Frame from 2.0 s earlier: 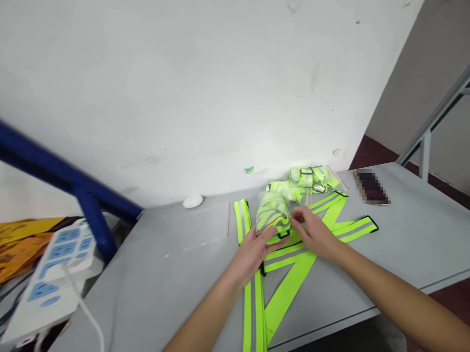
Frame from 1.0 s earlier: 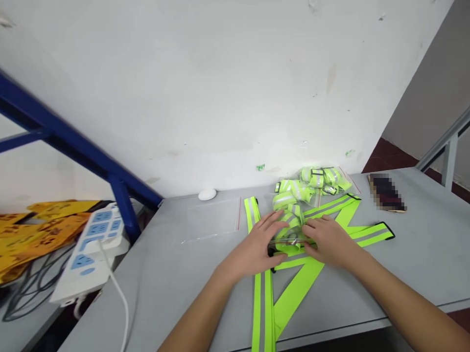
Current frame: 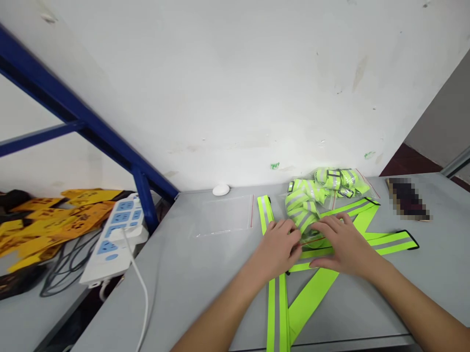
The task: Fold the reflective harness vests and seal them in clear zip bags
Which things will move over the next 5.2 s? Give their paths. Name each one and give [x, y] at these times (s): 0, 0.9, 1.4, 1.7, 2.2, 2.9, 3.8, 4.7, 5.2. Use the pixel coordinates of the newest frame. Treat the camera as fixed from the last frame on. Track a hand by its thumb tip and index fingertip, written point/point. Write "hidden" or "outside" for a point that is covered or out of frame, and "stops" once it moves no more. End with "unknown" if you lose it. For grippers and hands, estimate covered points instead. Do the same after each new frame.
clear zip bag holding a folded neon vest: [303, 215] [295, 223] [311, 210] [314, 227] [321, 229] [320, 243] [323, 235] [320, 236] [318, 234]
left hand: [297, 242]/[295, 247] [301, 236]/[301, 250] [294, 178]/[293, 189] [296, 197]/[296, 202] [328, 247]/[328, 248] [325, 251]/[321, 239] [317, 237]/[322, 239] [309, 225]/[298, 220] [306, 223]/[309, 219]
right hand: [312, 251]/[312, 230] [318, 229]/[317, 232] [330, 228]/[334, 202] [327, 221]/[330, 221] [336, 237]/[333, 217] [344, 227]/[346, 231] [333, 222]/[338, 224] [330, 222]/[331, 228] [321, 221]/[327, 227]

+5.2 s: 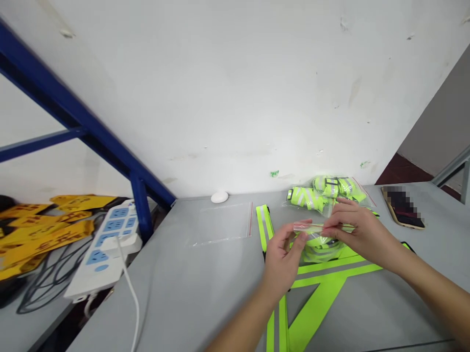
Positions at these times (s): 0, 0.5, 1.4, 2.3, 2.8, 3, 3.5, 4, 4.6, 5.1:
clear zip bag holding a folded neon vest: [319, 242] [319, 242] [321, 246] [321, 253] [325, 253] [327, 239] [306, 186] [309, 186] [295, 194] [295, 194]
neon reflective harness vest with black buckles: [322, 275] [322, 275] [322, 275] [322, 275] [322, 275] [322, 275] [322, 275] [322, 275] [322, 275] [330, 263]
left hand: [307, 231]/[309, 227] [306, 231]/[308, 229] [316, 240]/[317, 235] [307, 238]/[309, 241] [301, 239]/[306, 246] [301, 212]/[303, 209] [312, 199]/[309, 178] [313, 202]/[306, 179] [306, 264]/[302, 239] [278, 219]/[272, 204]
right hand: [321, 229]/[327, 235] [328, 230]/[332, 237] [318, 232]/[324, 242] [317, 236]/[319, 244] [336, 234]/[344, 248] [335, 216]/[344, 229] [327, 189]/[324, 184] [347, 258]/[340, 230] [343, 255]/[335, 229] [313, 315]/[293, 300]

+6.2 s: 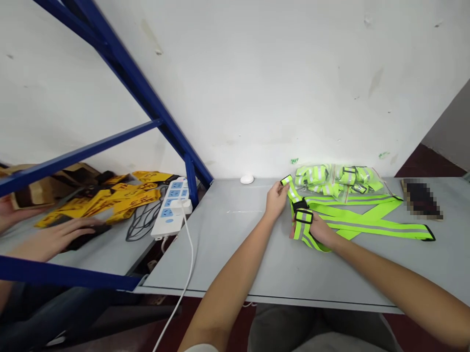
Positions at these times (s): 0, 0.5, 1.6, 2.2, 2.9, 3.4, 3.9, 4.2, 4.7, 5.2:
neon reflective harness vest with black buckles: [342, 217] [338, 217] [334, 214] [340, 217] [335, 222] [338, 227] [340, 221] [337, 221] [335, 219] [354, 223]
left hand: [290, 184]/[289, 187] [309, 213]/[311, 199] [296, 204]/[290, 189] [295, 203]/[285, 189] [279, 198]/[277, 187] [282, 194]/[282, 189] [297, 223]/[299, 220] [305, 242]/[309, 231] [304, 251]/[312, 240] [345, 257]/[360, 243]
right hand: [294, 217]/[291, 218] [298, 207]/[293, 214] [298, 223]/[293, 212] [299, 236]/[294, 233] [296, 239]/[288, 220] [299, 244]/[290, 228] [296, 224]/[294, 226] [307, 226]/[298, 225] [317, 259]/[306, 233] [345, 262]/[335, 241]

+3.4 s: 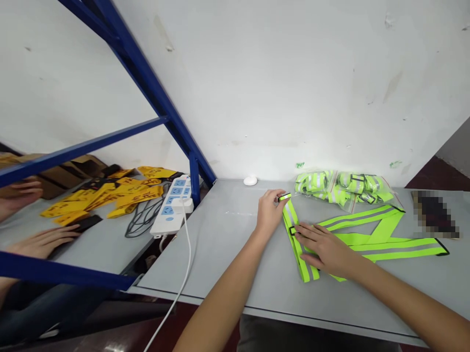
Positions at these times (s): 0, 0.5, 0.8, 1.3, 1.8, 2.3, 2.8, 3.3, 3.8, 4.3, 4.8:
neon reflective harness vest with black buckles: [345, 240] [348, 234] [344, 233] [342, 231] [362, 237] [362, 240] [345, 236] [352, 233] [359, 241] [352, 235] [360, 241]
left hand: [287, 199]/[286, 194] [301, 232]/[303, 228] [308, 253]/[313, 241] [307, 263]/[316, 250] [351, 274]/[369, 260] [329, 259]/[335, 243] [313, 217]/[314, 222] [306, 216]/[311, 220] [322, 258]/[327, 252] [311, 221]/[316, 222] [336, 263]/[337, 249]
right hand: [302, 255]/[293, 237] [300, 232]/[297, 234] [311, 236]/[301, 234] [321, 273]/[310, 243] [351, 279]/[341, 254] [361, 276]/[341, 264] [352, 276]/[349, 249] [371, 251]/[367, 238] [337, 268]/[342, 251] [331, 260]/[334, 234] [346, 271]/[356, 240]

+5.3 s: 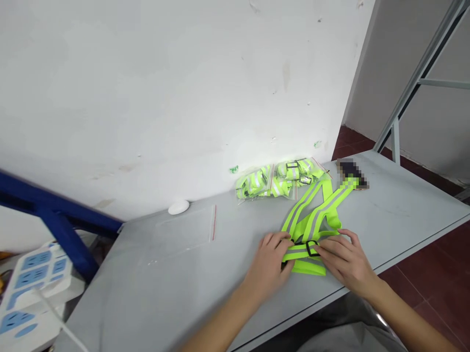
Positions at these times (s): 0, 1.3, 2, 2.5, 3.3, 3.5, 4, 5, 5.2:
neon reflective harness vest with black buckles: [312, 233] [315, 234] [243, 275] [172, 194] [254, 249] [253, 246] [245, 257] [249, 248] [250, 248]
left hand: [289, 258]/[296, 248] [292, 285]/[307, 263] [229, 349]/[240, 306] [211, 197]/[204, 186] [256, 268]/[256, 231] [268, 283]/[268, 255] [238, 275]/[240, 267] [260, 295]/[254, 282] [260, 295]/[255, 281]
right hand: [324, 254]/[314, 251] [318, 278]/[307, 261] [251, 299]/[240, 300] [159, 173]/[145, 179] [285, 287]/[268, 262] [279, 283]/[265, 259] [271, 298]/[253, 270] [274, 290]/[261, 272] [274, 290]/[261, 272]

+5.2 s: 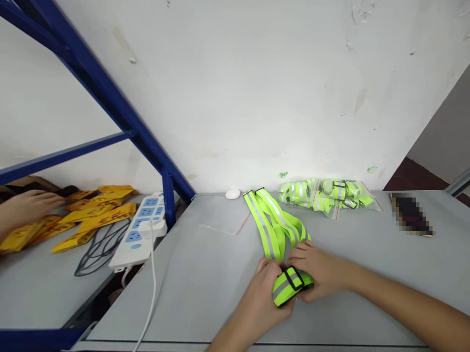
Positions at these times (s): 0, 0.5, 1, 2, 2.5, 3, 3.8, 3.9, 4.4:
left hand: [286, 299]/[285, 283] [284, 301]/[288, 281] [289, 296]/[294, 277] [297, 298]/[294, 276] [295, 295]/[297, 273] [294, 297]/[293, 268] [293, 292]/[287, 258] [295, 294]/[289, 259] [293, 293]/[288, 264]
right hand: [300, 301]/[291, 278] [301, 302]/[288, 272] [304, 305]/[294, 271] [307, 298]/[298, 268] [304, 298]/[300, 274] [305, 294]/[296, 267] [303, 288]/[295, 261] [303, 289]/[295, 264] [314, 252]/[308, 252]

